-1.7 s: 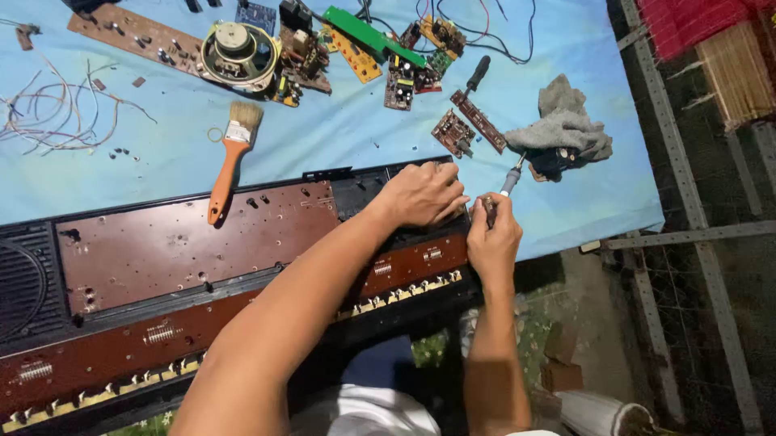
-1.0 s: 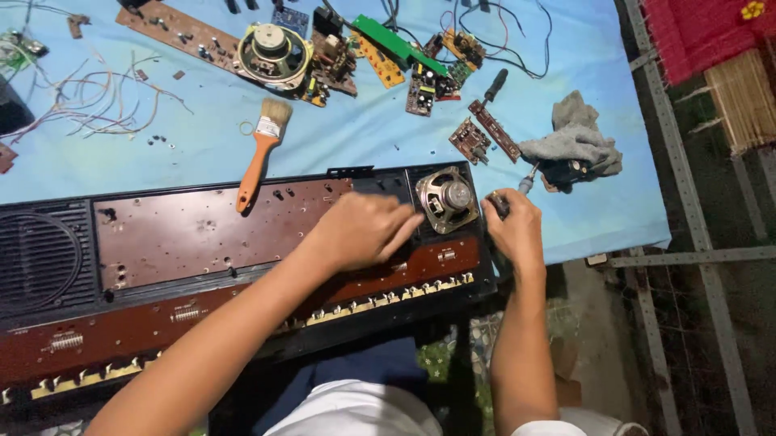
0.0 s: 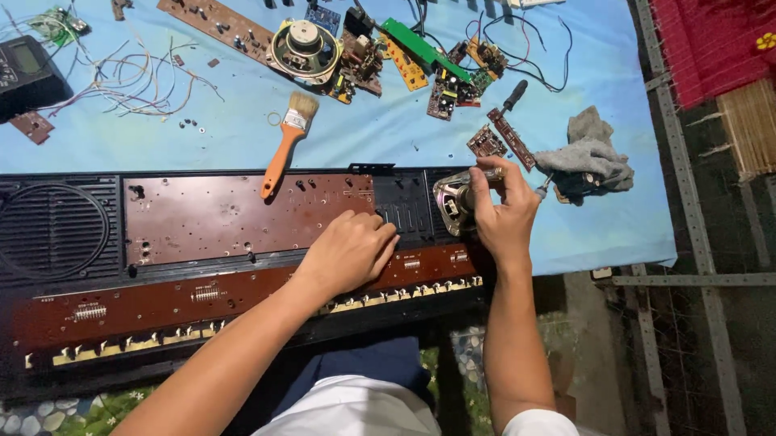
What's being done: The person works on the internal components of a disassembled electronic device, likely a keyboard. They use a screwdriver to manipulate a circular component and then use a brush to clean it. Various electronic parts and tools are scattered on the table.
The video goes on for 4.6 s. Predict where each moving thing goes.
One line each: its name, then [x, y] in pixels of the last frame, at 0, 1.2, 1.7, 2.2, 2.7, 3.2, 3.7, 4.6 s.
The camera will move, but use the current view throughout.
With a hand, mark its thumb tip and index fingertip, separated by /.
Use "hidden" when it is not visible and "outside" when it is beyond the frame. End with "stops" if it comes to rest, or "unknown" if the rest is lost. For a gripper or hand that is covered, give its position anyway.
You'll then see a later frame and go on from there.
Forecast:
slim screwdriver with dark metallic handle: [483, 178] [483, 171] [475, 170] [476, 171] [507, 162] [493, 203] stops
right hand: [473, 168]/[479, 160] [469, 167]/[481, 158] [464, 176]/[474, 162] [467, 173]/[475, 161] [511, 146]/[522, 128] [458, 211]/[481, 190] stops

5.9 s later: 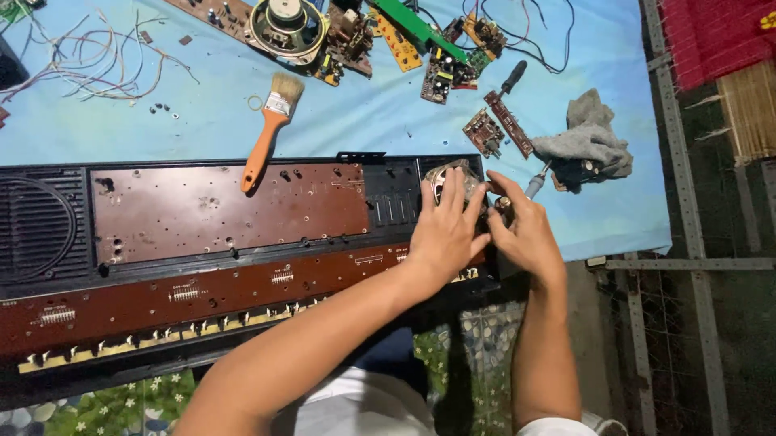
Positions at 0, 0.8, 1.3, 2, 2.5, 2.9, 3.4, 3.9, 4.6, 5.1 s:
slim screwdriver with dark metallic handle: [500, 205] [625, 178] [604, 190] [487, 161] [481, 166] [479, 165] [475, 166] [475, 167] [473, 170] [463, 170]
left hand: [488, 237]/[480, 188] [484, 242]/[482, 191] [484, 240]/[481, 190] [484, 240]/[471, 200] [483, 241]/[471, 201] [482, 241]/[469, 205] [481, 241]/[469, 206] [482, 241]/[471, 203] [480, 241]/[468, 207] [477, 240]/[463, 215]
right hand: [494, 220]/[490, 179] [618, 161]/[604, 153] [598, 174]/[586, 173] [484, 167]/[485, 153] [480, 168]/[481, 156] [474, 168]/[478, 156] [470, 165]/[478, 154] [470, 165]/[479, 156] [470, 171]/[475, 163] [463, 163]/[467, 157]

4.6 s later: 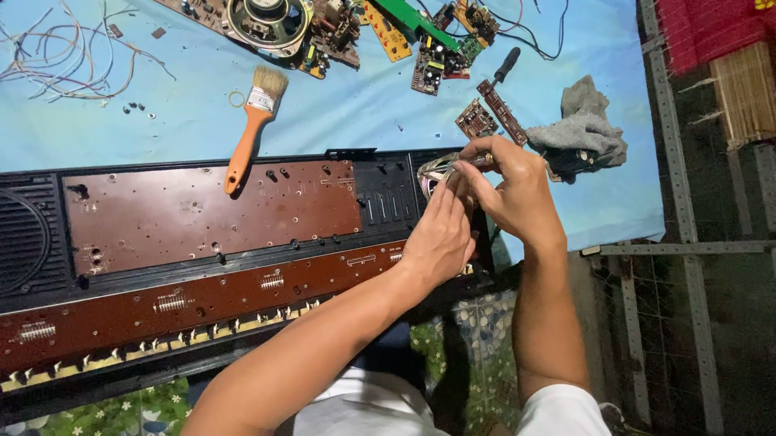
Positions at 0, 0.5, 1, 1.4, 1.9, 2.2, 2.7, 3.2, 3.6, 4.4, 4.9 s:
slim screwdriver with dark metallic handle: [462, 163] [451, 163] [452, 158] [450, 162] [444, 147] [451, 153] [461, 148] [603, 96] [514, 194] stops
left hand: [472, 234]/[459, 200] [469, 233]/[455, 208] [468, 237]/[450, 212] [471, 234]/[454, 211] [471, 234]/[454, 218] [471, 236]/[452, 218] [475, 234]/[454, 210] [476, 231]/[468, 182] stops
right hand: [459, 164]/[463, 155] [451, 156]/[455, 149] [446, 160]/[460, 152] [444, 155]/[451, 148] [434, 153]/[429, 133] [439, 160]/[439, 140] [441, 152]/[449, 139] [584, 85]/[598, 69] [498, 198]/[499, 190] [499, 194]/[501, 184] [497, 197]/[496, 184]

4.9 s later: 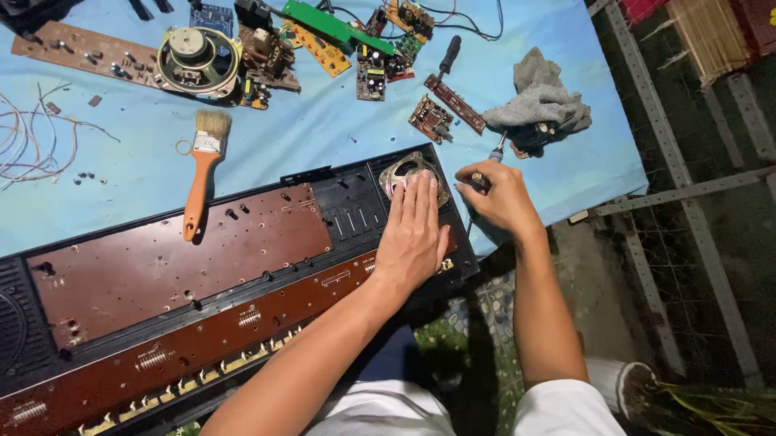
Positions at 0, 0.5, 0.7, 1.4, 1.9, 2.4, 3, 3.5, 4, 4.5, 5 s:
slim screwdriver with dark metallic handle: [478, 182] [474, 181] [475, 181] [455, 148] [441, 146] [443, 129] [440, 126] [445, 134] [414, 114] stops
left hand: [448, 226]/[432, 179] [448, 226]/[433, 179] [449, 227]/[433, 180] [447, 227]/[432, 179] [449, 225]/[433, 178] [449, 223]/[433, 177] [449, 222]/[434, 175] [454, 222]/[436, 176] [426, 200]/[407, 154] stops
right hand: [466, 190]/[462, 177] [460, 189]/[458, 180] [462, 189]/[463, 184] [439, 158]/[437, 149] [429, 156]/[423, 148] [426, 153]/[423, 140] [423, 153]/[426, 144] [427, 155]/[434, 147] [399, 126]/[410, 125] [403, 122]/[414, 116] [406, 123]/[410, 113]

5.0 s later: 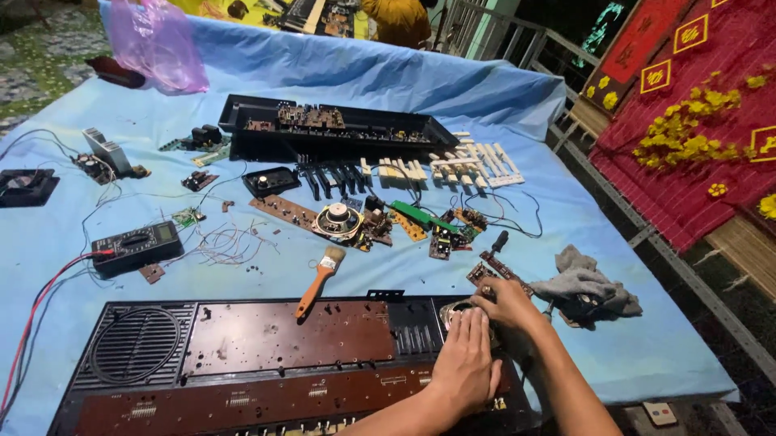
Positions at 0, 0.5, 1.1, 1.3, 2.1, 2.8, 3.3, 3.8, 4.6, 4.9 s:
slim screwdriver with dark metallic handle: [485, 292] [495, 292] [517, 272] [514, 281] [510, 282] [512, 284] [512, 282] [511, 282] [503, 284] [504, 283]
left hand: [499, 361]/[481, 317] [502, 362]/[484, 317] [508, 369]/[491, 321] stops
right hand: [477, 302]/[481, 295] [482, 300]/[487, 293] [508, 271]/[510, 271] [506, 282]/[509, 274] [505, 279]/[509, 273] [508, 280]/[511, 275] [507, 278]/[512, 274] [501, 278]/[510, 271] [489, 285]/[499, 274] [494, 280]/[500, 268]

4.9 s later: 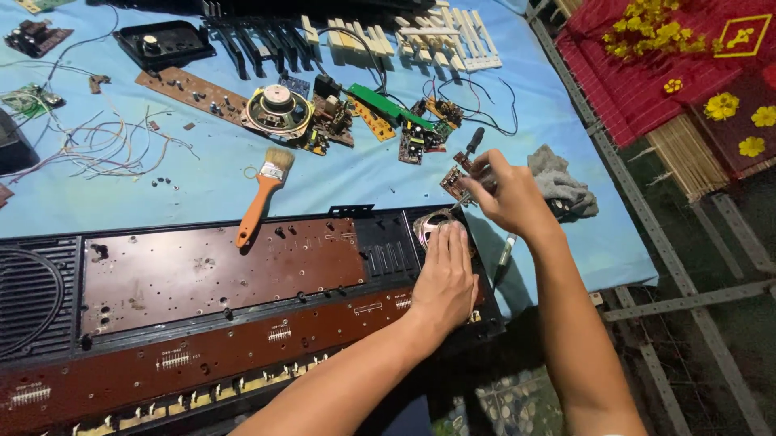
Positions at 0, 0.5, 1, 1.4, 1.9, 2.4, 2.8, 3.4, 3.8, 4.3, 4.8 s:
right hand: [466, 185]/[474, 171] [470, 181]/[471, 149] [470, 177]/[473, 143] [472, 178]/[477, 139] [466, 182]/[471, 136] [465, 175]/[481, 133] [471, 175]/[485, 137] [472, 179]/[483, 136] [463, 176]/[470, 146] [468, 176]/[480, 150] [475, 185]/[486, 159]

